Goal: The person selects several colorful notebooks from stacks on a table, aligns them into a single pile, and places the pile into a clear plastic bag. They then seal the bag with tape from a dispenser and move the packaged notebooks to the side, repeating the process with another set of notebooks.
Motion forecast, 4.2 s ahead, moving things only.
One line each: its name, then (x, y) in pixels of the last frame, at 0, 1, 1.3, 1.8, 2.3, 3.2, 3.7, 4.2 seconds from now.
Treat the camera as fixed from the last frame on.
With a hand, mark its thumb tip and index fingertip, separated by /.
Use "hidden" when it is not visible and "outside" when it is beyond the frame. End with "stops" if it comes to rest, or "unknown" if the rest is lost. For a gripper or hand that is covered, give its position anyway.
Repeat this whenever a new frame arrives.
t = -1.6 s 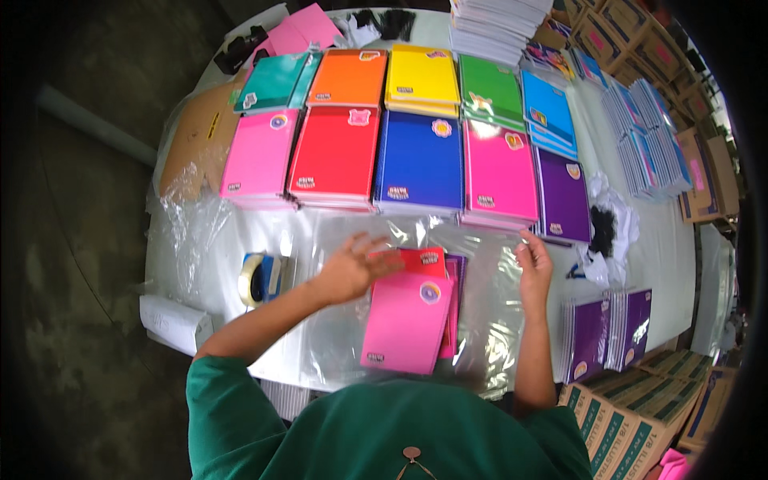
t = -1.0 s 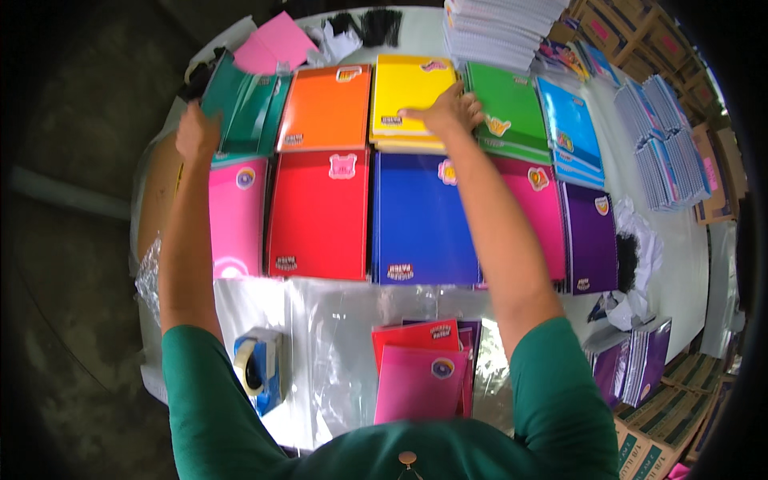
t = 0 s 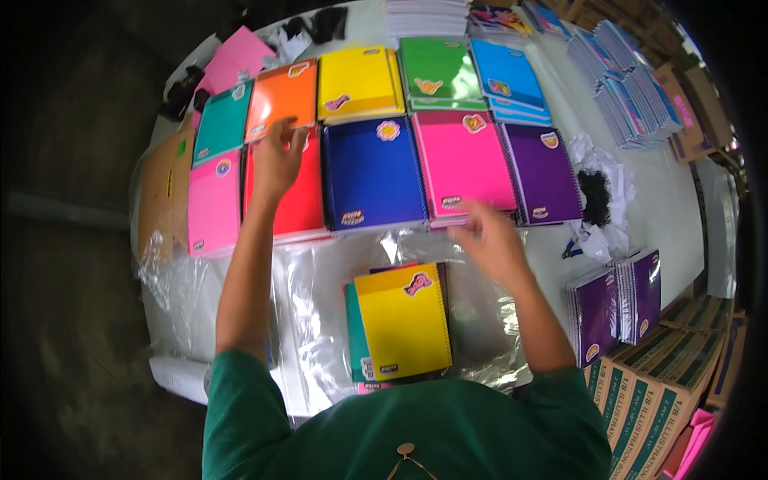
green spiral notebook: (439, 70) (387, 271) (404, 326) (412, 331) (441, 330) hidden hidden hidden
light blue spiral notebook: (508, 73) (508, 73) (508, 73) (502, 70) (387, 326) hidden hidden (420, 364)
light pink spiral notebook: (372, 388) (372, 388) (381, 387) (391, 386) (397, 385) hidden hidden hidden
purple spiral notebook: (443, 282) (443, 282) (443, 282) (443, 282) (438, 260) hidden hidden hidden
left hand: (305, 127)/(295, 124) (314, 314)/(315, 291) (424, 355)/(424, 326) (422, 353)/(414, 327) (367, 338)/(328, 317) (400, 419)/(367, 349) (401, 413)/(373, 348) (403, 381)/(389, 348)
right hand: (456, 230)/(464, 210) (438, 239)/(416, 228) (463, 179)/(441, 167) (519, 93)/(511, 79) (445, 308)/(453, 292) (430, 415)/(465, 345) (454, 422)/(469, 338) (428, 377)/(446, 337)

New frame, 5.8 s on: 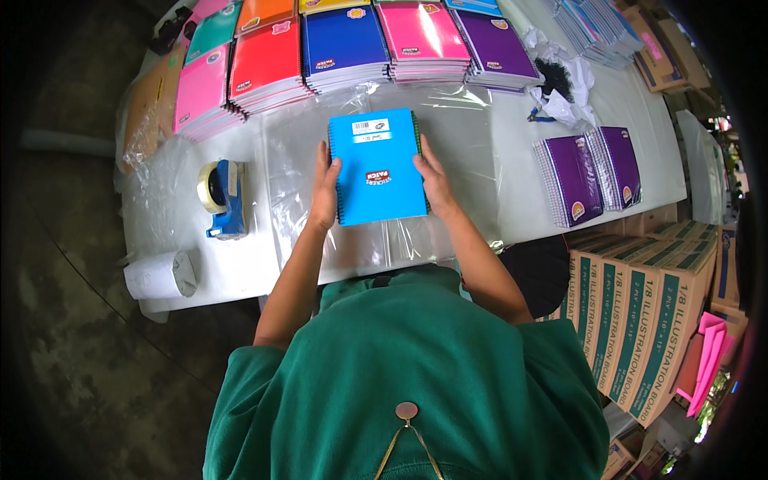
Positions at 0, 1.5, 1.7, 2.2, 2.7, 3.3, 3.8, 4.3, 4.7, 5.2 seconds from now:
clear plastic wrap: (384, 238) (379, 177) (377, 176) (392, 174) (379, 175) stops
left hand: (338, 158)/(320, 142) (274, 177)/(274, 170) (288, 175)/(282, 165) (342, 173)/(336, 189) (387, 196)/(387, 174) (352, 110)/(342, 99) (354, 141)/(322, 120) (330, 119)/(302, 92) (438, 140)/(417, 94) (350, 168)/(337, 138)
right hand: (416, 153)/(418, 137) (487, 157)/(485, 154) (482, 147)/(482, 142) (451, 155)/(459, 160) (382, 179)/(388, 189) unknown

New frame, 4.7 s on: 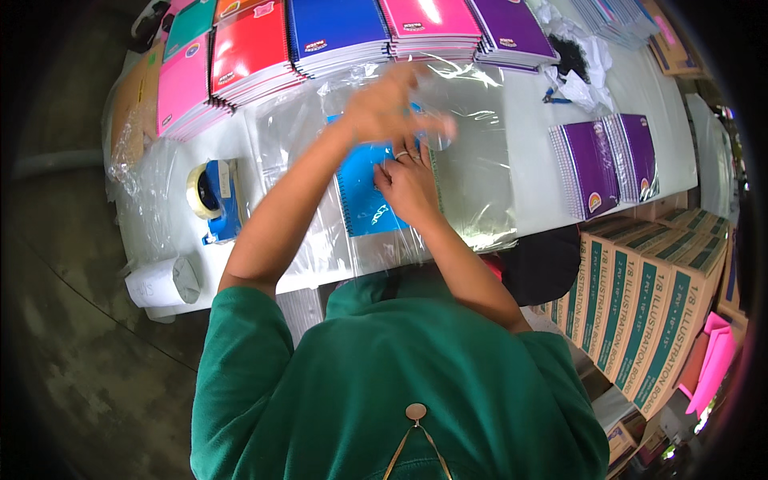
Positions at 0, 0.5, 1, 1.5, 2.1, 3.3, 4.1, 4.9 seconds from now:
light blue spiral notebook: (377, 180) (377, 180) (377, 180) (377, 180) (377, 180) (377, 180) (384, 167) (366, 232)
clear plastic wrap: (386, 174) (381, 170) (384, 168) (385, 166) (386, 166) (386, 168) (386, 163) (364, 188)
left hand: (447, 128)/(421, 74) (349, 159)/(333, 127) (374, 160)/(347, 127) (400, 276)/(403, 268) (222, 35)/(226, 36) (165, 235)/(172, 231) (357, 157)/(332, 143) (282, 172)/(268, 131)
right hand: (379, 170)/(387, 175) (385, 168)/(382, 177) (378, 176)/(383, 179) (388, 190)/(381, 190) (380, 189)/(362, 139) (390, 183)/(364, 127) (413, 144)/(425, 121) (400, 128)/(387, 94)

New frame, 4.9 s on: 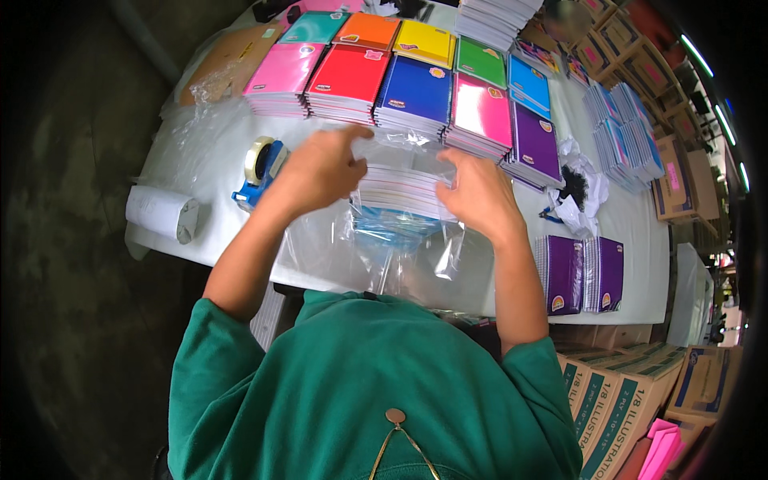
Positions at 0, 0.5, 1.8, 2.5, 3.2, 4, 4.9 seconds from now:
light blue spiral notebook: (398, 226) (398, 219) (402, 224) (417, 225) (388, 218) (415, 219) (388, 223)
clear plastic wrap: (402, 206) (406, 202) (405, 202) (410, 198) (407, 194) (410, 193) (399, 201)
left hand: (362, 163)/(365, 134) (355, 168)/(350, 156) (374, 205)/(372, 188) (394, 210)/(398, 197) (392, 215)/(390, 162) (403, 199)/(411, 192) (243, 184)/(254, 190)
right hand: (442, 180)/(444, 156) (449, 227)/(455, 207) (437, 179)/(470, 163) (435, 177)/(462, 156) (397, 227)/(403, 194) (417, 206)/(424, 190) (416, 215)/(417, 223)

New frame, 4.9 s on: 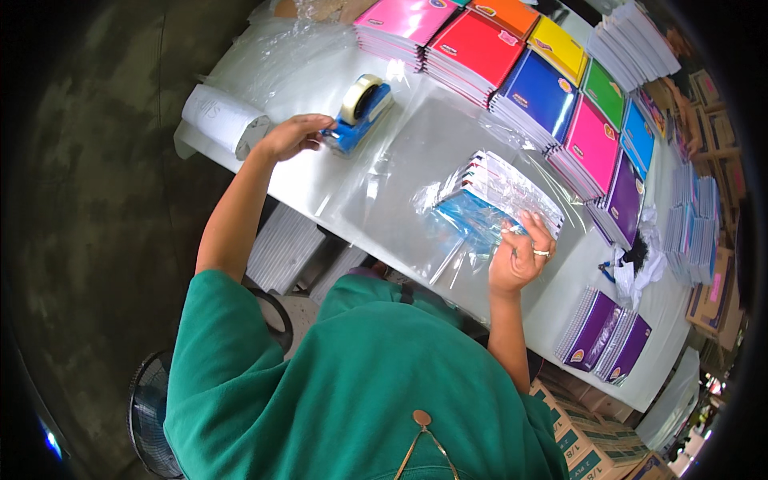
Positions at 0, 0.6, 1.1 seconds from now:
left hand: (326, 118)/(335, 127) (489, 229)/(474, 245) (492, 294)/(478, 298)
right hand: (505, 225)/(504, 235) (506, 227)/(503, 234) (467, 196)/(495, 144)

